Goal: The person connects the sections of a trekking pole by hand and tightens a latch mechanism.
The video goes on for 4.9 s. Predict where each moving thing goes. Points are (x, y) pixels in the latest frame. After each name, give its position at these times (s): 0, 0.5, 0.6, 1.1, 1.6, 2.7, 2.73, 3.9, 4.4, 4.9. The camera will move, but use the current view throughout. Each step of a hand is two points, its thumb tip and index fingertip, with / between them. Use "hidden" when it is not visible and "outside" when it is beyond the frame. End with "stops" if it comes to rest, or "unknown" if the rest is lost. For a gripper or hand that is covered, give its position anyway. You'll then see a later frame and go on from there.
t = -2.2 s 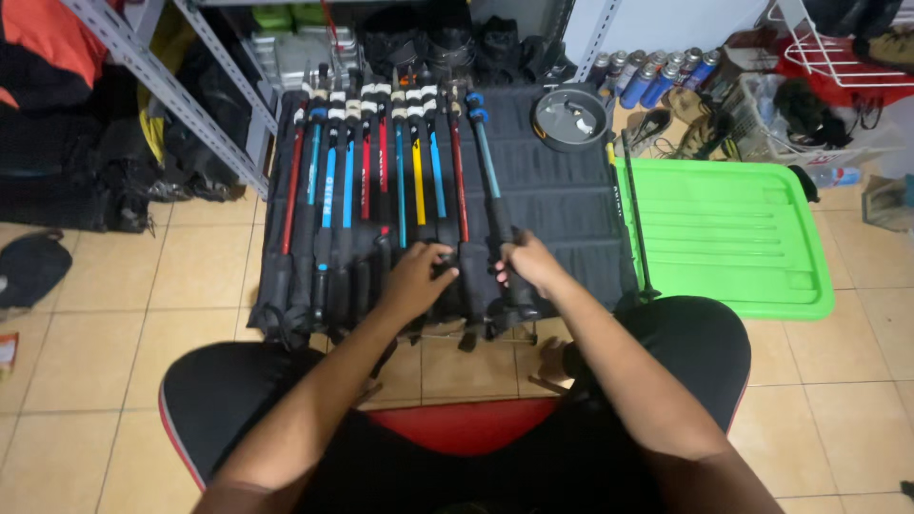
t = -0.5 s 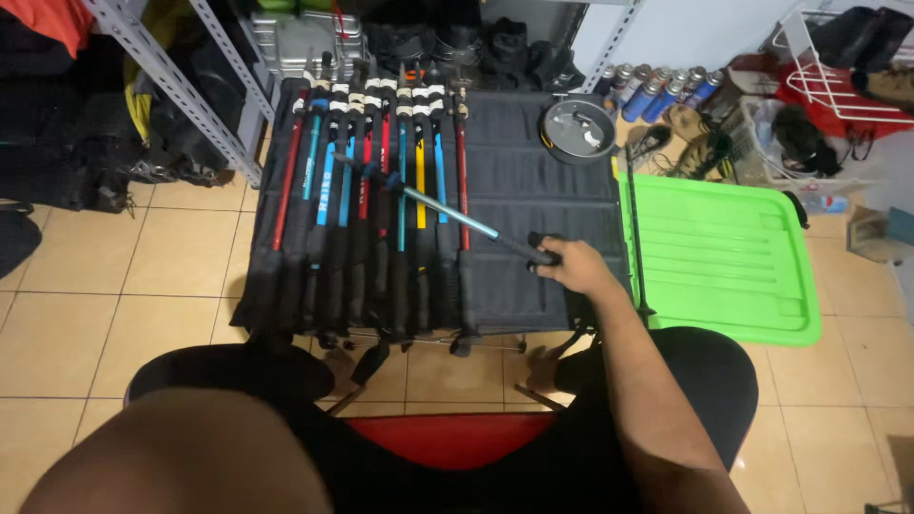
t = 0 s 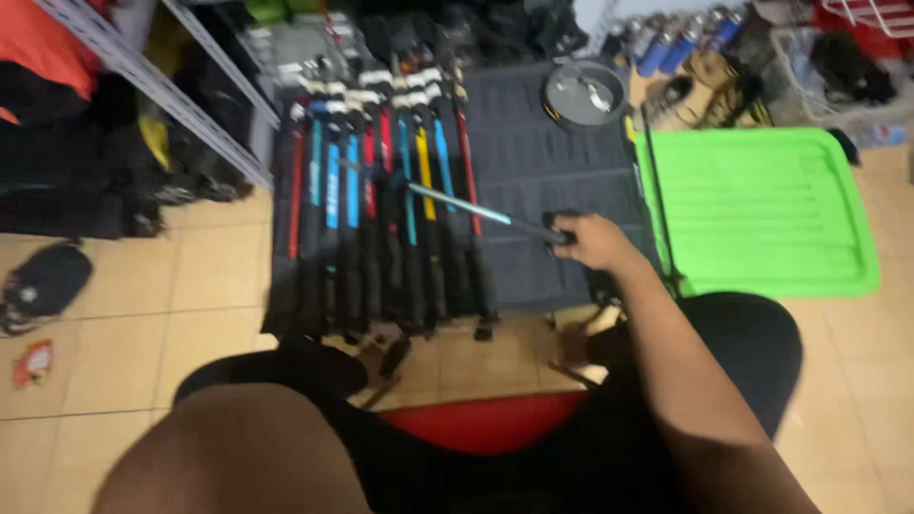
teal trekking pole with black grip and blue latches: (493, 216) (504, 212) (511, 215) (522, 216) (530, 223) (535, 233) (538, 236) (524, 219) (448, 219) (423, 233)
right hand: (552, 246)/(552, 224) (585, 238)/(574, 212) (590, 236)/(580, 210) (597, 233)/(593, 198) (582, 238)/(576, 205) (517, 244)/(515, 230) (513, 246)/(512, 233) (548, 141)/(538, 139) (574, 221)/(583, 200) (558, 224)/(560, 202)

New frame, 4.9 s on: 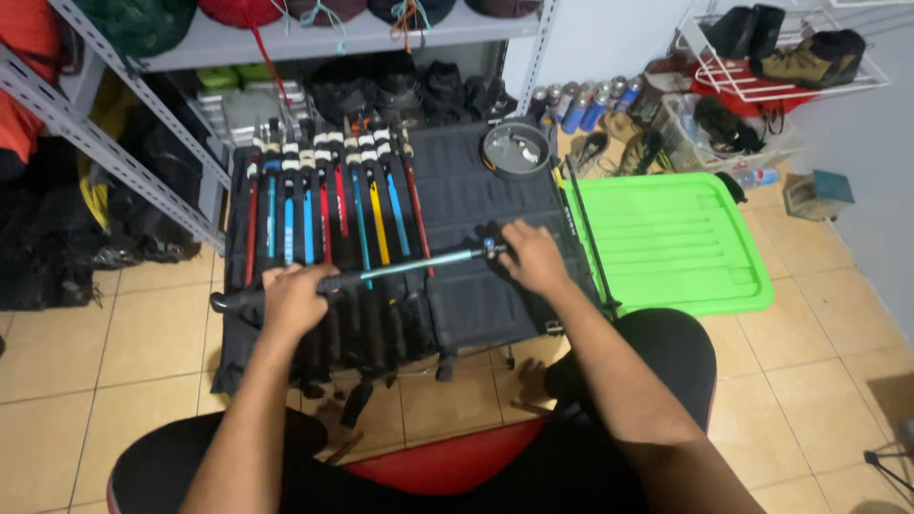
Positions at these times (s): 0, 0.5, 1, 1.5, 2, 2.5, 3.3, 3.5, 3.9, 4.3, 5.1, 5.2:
teal trekking pole with black grip and blue latches: (383, 271) (374, 284) (367, 281) (368, 280) (368, 278) (368, 280) (364, 283) (364, 281) (366, 282) stops
left hand: (321, 292)/(339, 274) (381, 293)/(379, 279) (380, 285)/(378, 276) (377, 285)/(380, 274) (377, 285)/(379, 274) (382, 285)/(379, 275) (380, 285)/(382, 274) (379, 283)/(381, 274) (384, 284)/(385, 274) stops
right hand: (504, 258)/(504, 239) (476, 283)/(479, 266) (484, 276)/(478, 252) (478, 275)/(475, 251) (478, 276)/(475, 255) (480, 274)/(477, 258) (482, 278)/(484, 264) (480, 282)/(479, 269) (465, 275)/(463, 254) (465, 282)/(465, 270) (462, 282)/(466, 268) (459, 288)/(464, 267)

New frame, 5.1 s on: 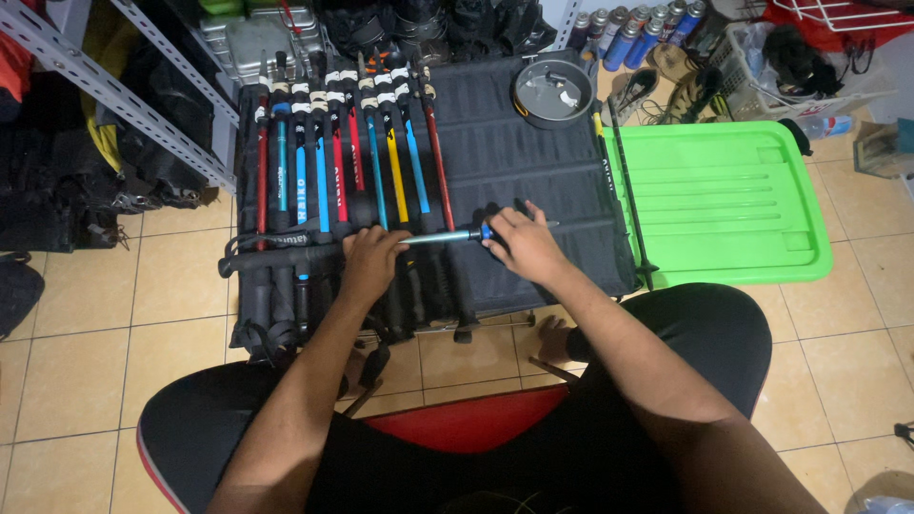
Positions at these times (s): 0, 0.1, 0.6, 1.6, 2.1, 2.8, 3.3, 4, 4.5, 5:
teal trekking pole with black grip and blue latches: (388, 244) (389, 242) (388, 242) (388, 242) (387, 242) (372, 237) (373, 235) (364, 252) (356, 276) (372, 274)
left hand: (405, 244)/(409, 235) (406, 246)/(409, 235) (405, 245)/(408, 235) (406, 244)/(409, 234) (405, 243)/(408, 233) (396, 240)/(390, 231) (403, 244)/(390, 228) (417, 261)/(416, 228) (443, 256)/(452, 233) (450, 241)/(457, 216)
right hand: (486, 244)/(491, 229) (483, 251)/(489, 227) (483, 247)/(487, 226) (480, 242)/(485, 223) (479, 241)/(483, 224) (498, 245)/(503, 208) (509, 249)/(515, 234) (499, 248)/(493, 221) (490, 257)/(486, 222) (495, 226)/(516, 213)

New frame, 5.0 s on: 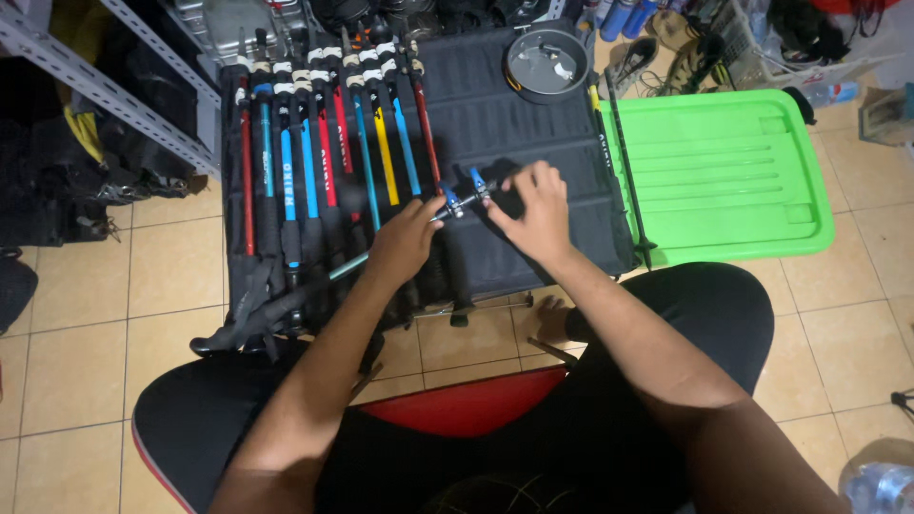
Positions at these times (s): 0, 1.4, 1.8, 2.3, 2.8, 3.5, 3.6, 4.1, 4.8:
left hand: (440, 224)/(446, 198) (440, 230)/(466, 198) stops
right hand: (485, 207)/(507, 193) (482, 211)/(481, 218) stops

